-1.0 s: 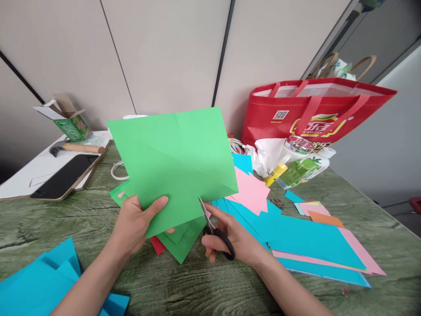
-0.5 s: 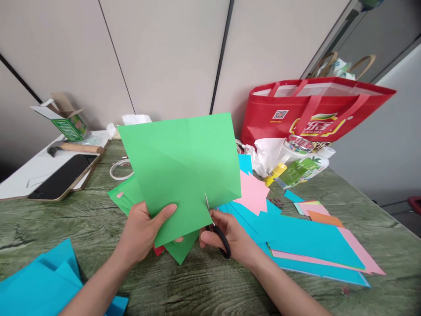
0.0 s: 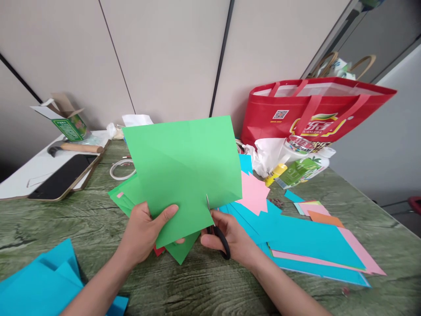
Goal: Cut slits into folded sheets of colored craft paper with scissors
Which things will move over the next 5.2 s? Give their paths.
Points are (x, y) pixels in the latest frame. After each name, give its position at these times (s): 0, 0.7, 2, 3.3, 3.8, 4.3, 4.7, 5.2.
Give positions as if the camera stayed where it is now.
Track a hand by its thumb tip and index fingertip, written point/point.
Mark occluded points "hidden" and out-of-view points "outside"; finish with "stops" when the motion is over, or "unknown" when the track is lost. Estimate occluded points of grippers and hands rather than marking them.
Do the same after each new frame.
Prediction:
green paper sheet with center fold: (185, 176) (186, 175) (185, 184) (181, 193) (186, 193) stops
left hand: (181, 208)/(178, 208) (180, 208)/(178, 208) (183, 210)/(180, 205) (175, 202)/(175, 194) (176, 207)/(177, 199) stops
right hand: (202, 243)/(201, 231) (200, 236)/(201, 232) (199, 238)/(203, 231) (197, 243)/(199, 233) (200, 252)/(205, 230) (199, 254)/(205, 230) (198, 249)/(205, 231) (197, 247)/(205, 230)

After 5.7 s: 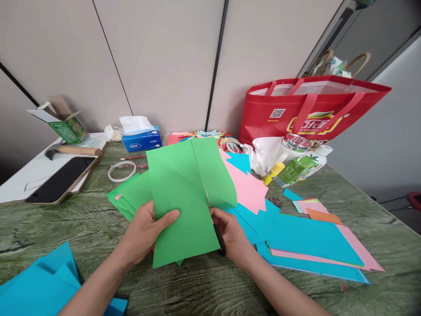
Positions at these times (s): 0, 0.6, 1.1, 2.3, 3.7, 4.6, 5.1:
green paper sheet with center fold: (188, 196) (187, 196) (186, 197) (191, 209) (192, 211) (196, 216) (196, 217)
left hand: (180, 211)/(181, 204) (180, 211)/(181, 204) (180, 210)/(181, 202) (178, 210)/(175, 210) (180, 213)/(177, 212) (184, 217)/(181, 216) (182, 216)/(181, 216)
right hand: (197, 242)/(204, 227) (197, 240)/(203, 229) (197, 233)/(205, 230) (197, 241)/(199, 225) (197, 237)/(201, 226) (199, 235)/(202, 221) (199, 234)/(203, 222)

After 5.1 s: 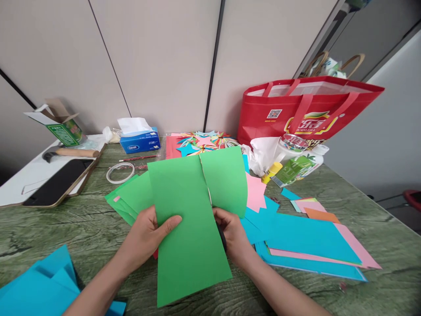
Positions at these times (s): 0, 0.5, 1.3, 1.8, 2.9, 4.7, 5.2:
black-handled scissors: (217, 224) (217, 223) (217, 225) (257, 186) (207, 206) hidden (223, 200)
green paper sheet with center fold: (195, 218) (195, 218) (194, 228) (150, 243) (145, 250) (257, 194) (257, 194)
green paper sheet with diagonal creases: hidden hidden hidden (115, 204) (115, 204) (115, 204) (177, 184)
left hand: (181, 217)/(179, 217) (182, 218)/(180, 218) (182, 219)/(181, 214) (164, 205)/(169, 199) (160, 197)/(165, 201) unknown
right hand: (197, 235)/(201, 223) (198, 233)/(203, 226) (199, 228)/(200, 224) (236, 191)/(241, 184) (185, 214)/(200, 199) unknown

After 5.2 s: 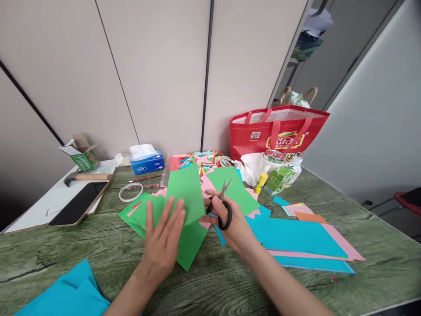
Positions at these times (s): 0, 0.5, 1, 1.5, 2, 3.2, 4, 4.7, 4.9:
black-handled scissors: (220, 202) (228, 201) (211, 214) (229, 199) (242, 194) (207, 232) stops
green paper sheet with diagonal creases: (184, 195) (212, 207) (195, 230) (191, 206) (195, 198) (172, 178) stops
left hand: (174, 229)/(189, 213) (173, 226)/(166, 195) (189, 228)/(189, 202) (180, 215)/(186, 210) (177, 210)/(179, 205) (168, 202)/(168, 209) stops
right hand: (213, 197)/(209, 193) (216, 204)/(210, 196) (200, 222)/(197, 213) (217, 203)/(221, 196) (228, 195)/(231, 190) (200, 244)/(198, 233) (201, 245)/(200, 236) (198, 243)/(200, 236) (198, 242)/(200, 237)

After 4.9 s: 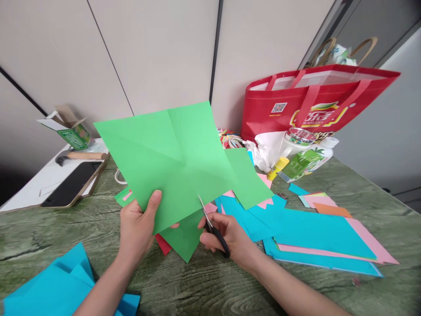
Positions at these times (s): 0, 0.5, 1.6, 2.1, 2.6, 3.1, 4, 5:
green paper sheet with diagonal creases: (172, 162) (176, 167) (176, 167) (176, 166) (181, 170) (186, 173) stops
left hand: (165, 193)/(164, 196) (168, 196)/(167, 201) (168, 196)/(166, 199) (167, 196)/(166, 199) (171, 199)/(169, 206) (175, 202)/(173, 211) stops

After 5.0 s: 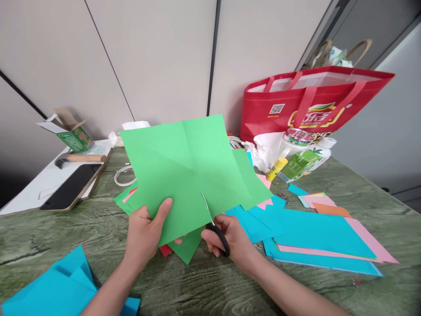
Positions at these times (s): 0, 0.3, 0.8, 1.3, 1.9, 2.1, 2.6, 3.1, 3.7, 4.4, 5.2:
green paper sheet with diagonal creases: (185, 175) (182, 174) (178, 173) (183, 175) (192, 180) (192, 181) (192, 180) (192, 180) (198, 186) (198, 187) (189, 193)
left hand: (175, 202)/(172, 214) (174, 203)/(172, 214) (170, 200)/(167, 207) (173, 201)/(169, 206) (180, 209)/(176, 218) (180, 208)/(177, 218) (181, 208)/(178, 218) (181, 208)/(178, 220) (186, 212)/(184, 223) stops
right hand: (200, 234)/(206, 236) (201, 234)/(204, 229) (202, 237)/(199, 209) (202, 243)/(197, 208) (200, 243)/(201, 223) (201, 245)/(202, 224) (201, 243)/(203, 226) (202, 236)/(205, 227) (202, 240)/(205, 223) (202, 233)/(202, 220) (203, 231)/(206, 224)

